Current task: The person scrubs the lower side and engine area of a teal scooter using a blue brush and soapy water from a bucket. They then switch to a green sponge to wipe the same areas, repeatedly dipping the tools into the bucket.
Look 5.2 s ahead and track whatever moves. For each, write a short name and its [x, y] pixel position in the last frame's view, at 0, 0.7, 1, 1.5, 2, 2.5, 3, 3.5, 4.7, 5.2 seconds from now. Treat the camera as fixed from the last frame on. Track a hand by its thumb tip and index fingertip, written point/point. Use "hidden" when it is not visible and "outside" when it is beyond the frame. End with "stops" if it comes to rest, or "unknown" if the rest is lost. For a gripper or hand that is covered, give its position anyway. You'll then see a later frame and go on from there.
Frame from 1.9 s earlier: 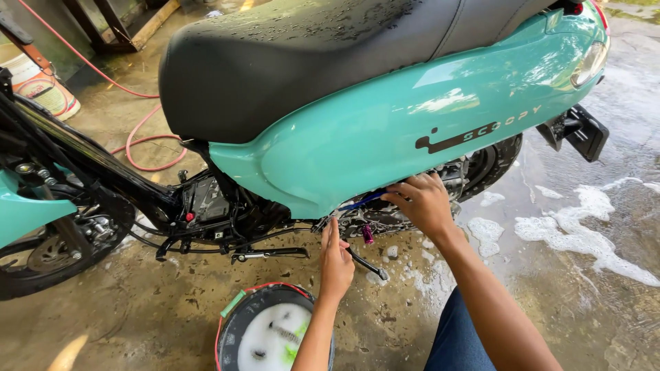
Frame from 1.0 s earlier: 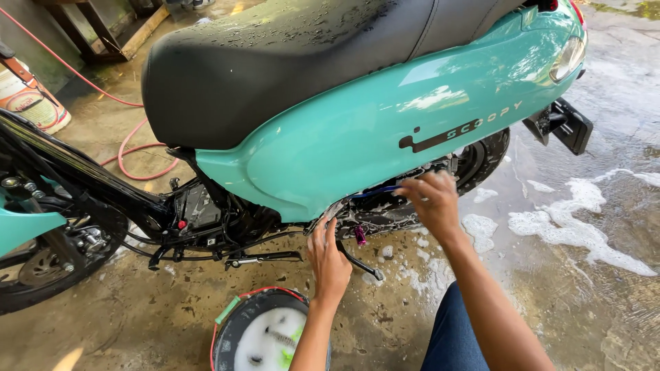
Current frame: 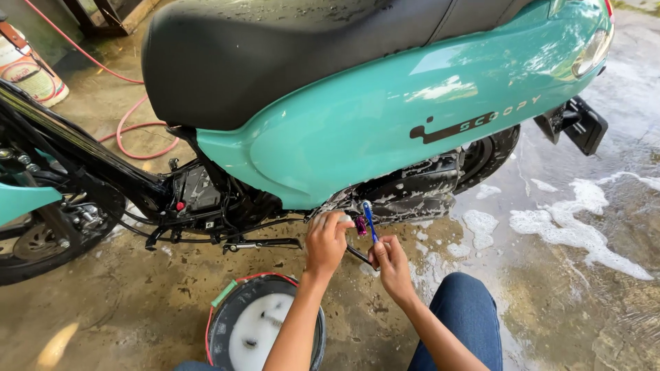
blue toothbrush: [371, 227] [363, 219] [350, 213] [350, 215] [352, 211] [337, 225] [332, 217] [334, 214] [326, 220] [341, 204]
left hand: [356, 223]/[346, 218] [340, 204]/[335, 206] [331, 210]/[328, 204] [330, 210]/[335, 200] [325, 216]/[324, 210] [343, 217]/[330, 211] [337, 215]/[334, 215] [328, 217]/[330, 210] [333, 214]/[325, 210] [332, 216]/[325, 212]
right hand: [380, 244]/[376, 245] [377, 226]/[374, 224] [364, 215]/[366, 212] [361, 222]/[360, 218] [367, 217]/[369, 218] [334, 230]/[329, 246] [329, 237]/[314, 259] [333, 227]/[320, 252] [328, 231]/[313, 256] [340, 214]/[324, 237]

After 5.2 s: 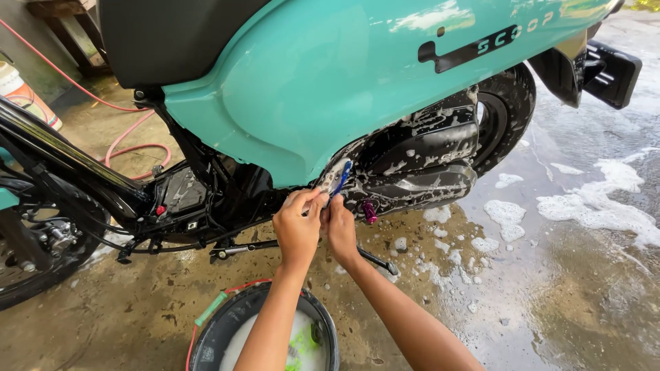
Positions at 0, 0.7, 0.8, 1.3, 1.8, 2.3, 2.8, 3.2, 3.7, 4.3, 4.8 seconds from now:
blue toothbrush: [339, 185] [340, 186] [334, 190] [337, 193] [331, 200] [317, 194] [319, 185] [322, 191] [319, 213] [331, 184] [329, 177]
left hand: [328, 193]/[320, 189] [319, 196]/[319, 187] [319, 196]/[320, 186] [296, 203]/[301, 199] [295, 203]/[299, 202] [300, 198]/[303, 200] [300, 202]/[303, 202] [312, 205]/[302, 200] [293, 201]/[302, 197] [290, 209]/[300, 206] [287, 207]/[298, 203]
right hand: [339, 197]/[324, 226] [343, 199]/[329, 229] [339, 200]/[337, 228] [354, 197]/[371, 203] [342, 195]/[344, 178] [329, 186]/[336, 181] [321, 176]/[319, 175] [322, 192]/[318, 190] [324, 227]/[316, 225] [338, 183]/[332, 178] [335, 171]/[332, 171]

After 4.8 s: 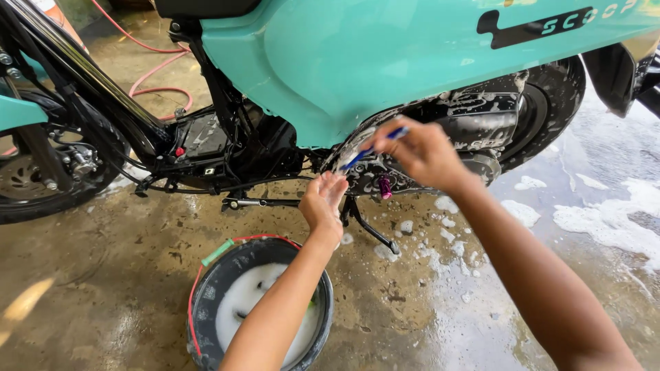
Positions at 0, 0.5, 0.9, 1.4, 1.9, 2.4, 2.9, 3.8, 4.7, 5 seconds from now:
blue toothbrush: [371, 150] [384, 132] [374, 146] [388, 131] [383, 143] [403, 126] [425, 115] [440, 124] [326, 248] [300, 270]
left hand: [316, 176]/[327, 174] [329, 178]/[326, 171] [328, 180]/[326, 171] [336, 182]/[327, 172] [366, 187]/[330, 173] [364, 192]/[329, 174] [342, 160]/[332, 170] [325, 165]/[320, 175] [311, 242]/[310, 240] [258, 268]/[270, 250]
right hand: [379, 145]/[376, 145] [393, 122]/[388, 122] [385, 137]/[380, 137] [398, 119]/[392, 119] [390, 131]/[388, 130] [418, 107]/[414, 109] [443, 96]/[443, 97] [445, 108]/[440, 110] [331, 228]/[334, 231] [305, 259]/[307, 258]

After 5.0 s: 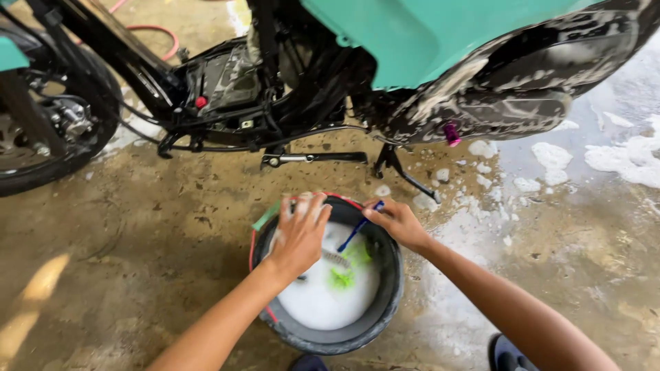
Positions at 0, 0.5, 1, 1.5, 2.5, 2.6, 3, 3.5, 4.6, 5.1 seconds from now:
blue toothbrush: [360, 226] [305, 223] [209, 212] [253, 212] [367, 128] [376, 123] [378, 120] [365, 123] [369, 145] [385, 172]
left hand: [316, 228]/[327, 208] [220, 255]/[245, 217] [133, 228]/[162, 203] [244, 166]/[247, 169] [371, 154]/[367, 123] [371, 154]/[370, 123] [367, 148]/[350, 111] [354, 147]/[343, 119] [368, 177]/[367, 145] [370, 193]/[381, 166]
right hand: [365, 214]/[365, 214] [311, 204]/[311, 204] [205, 212]/[205, 205] [265, 219]/[264, 211] [378, 146]/[382, 130] [391, 141]/[388, 130] [396, 145]/[395, 131] [383, 145]/[380, 131] [381, 169]/[383, 157] [398, 190]/[397, 178]

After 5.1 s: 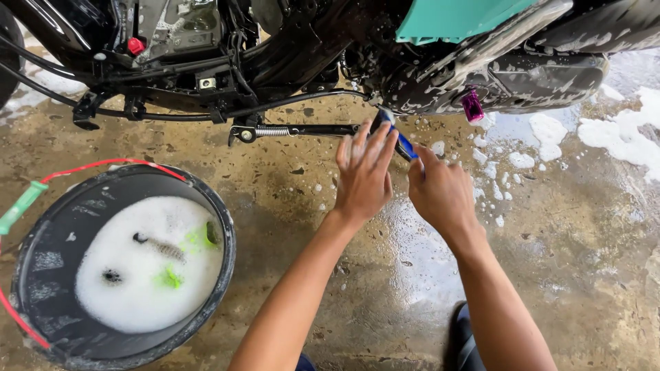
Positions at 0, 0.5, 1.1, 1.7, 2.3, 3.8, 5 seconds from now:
blue toothbrush: [402, 141] [400, 122] [407, 144] [382, 117] [362, 91] [314, 109] [302, 92]
left hand: [379, 165]/[396, 132] [381, 168]/[385, 126] [391, 152]/[386, 127] [389, 148]/[388, 135] [299, 121]/[304, 108] [268, 118]/[283, 97] [275, 144]/[279, 102]
right hand: [418, 164]/[415, 148] [417, 149]/[414, 134] [410, 167]/[396, 171] [399, 149]/[390, 154] [369, 129]/[354, 141] [326, 129]/[320, 139] [309, 93]/[322, 87]

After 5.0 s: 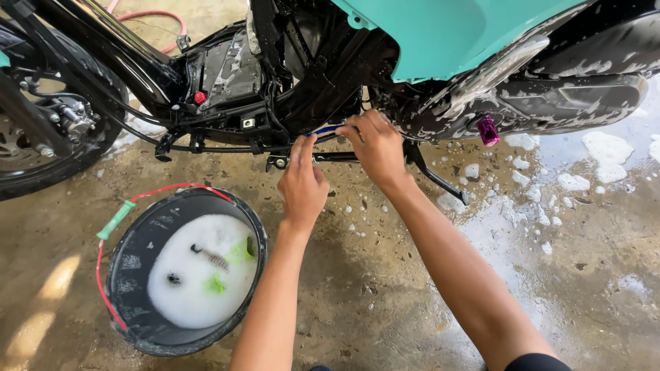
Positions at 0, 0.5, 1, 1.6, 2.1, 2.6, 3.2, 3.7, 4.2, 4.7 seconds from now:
blue toothbrush: [332, 129] [316, 137] [319, 130] [369, 106] [317, 193] [223, 231] [196, 221] [190, 219] [237, 178] [277, 169]
black bucket with red handle: [186, 271] [186, 271] [186, 271] [186, 271] [186, 271] [168, 269] [133, 283] [142, 264] [137, 259] [137, 259]
black side kickstand with spring: [322, 157] [322, 157] [322, 157] [318, 152] [292, 180] [256, 197] stops
left hand: [311, 172]/[313, 137] [305, 174]/[307, 138] [318, 193]/[321, 162] [366, 147]/[354, 144] [332, 212]/[306, 190] [292, 258]/[289, 242] [261, 290]/[259, 253] [214, 302]/[217, 261] [224, 189]/[227, 192] [267, 174]/[260, 159]
right hand: [338, 129]/[348, 123] [330, 132]/[339, 130] [336, 127]/[350, 129] [371, 144]/[382, 143] [325, 223]/[333, 221] [251, 235]/[250, 229] [204, 219]/[200, 214] [196, 222]/[194, 220] [256, 193]/[256, 184] [277, 177]/[277, 171]

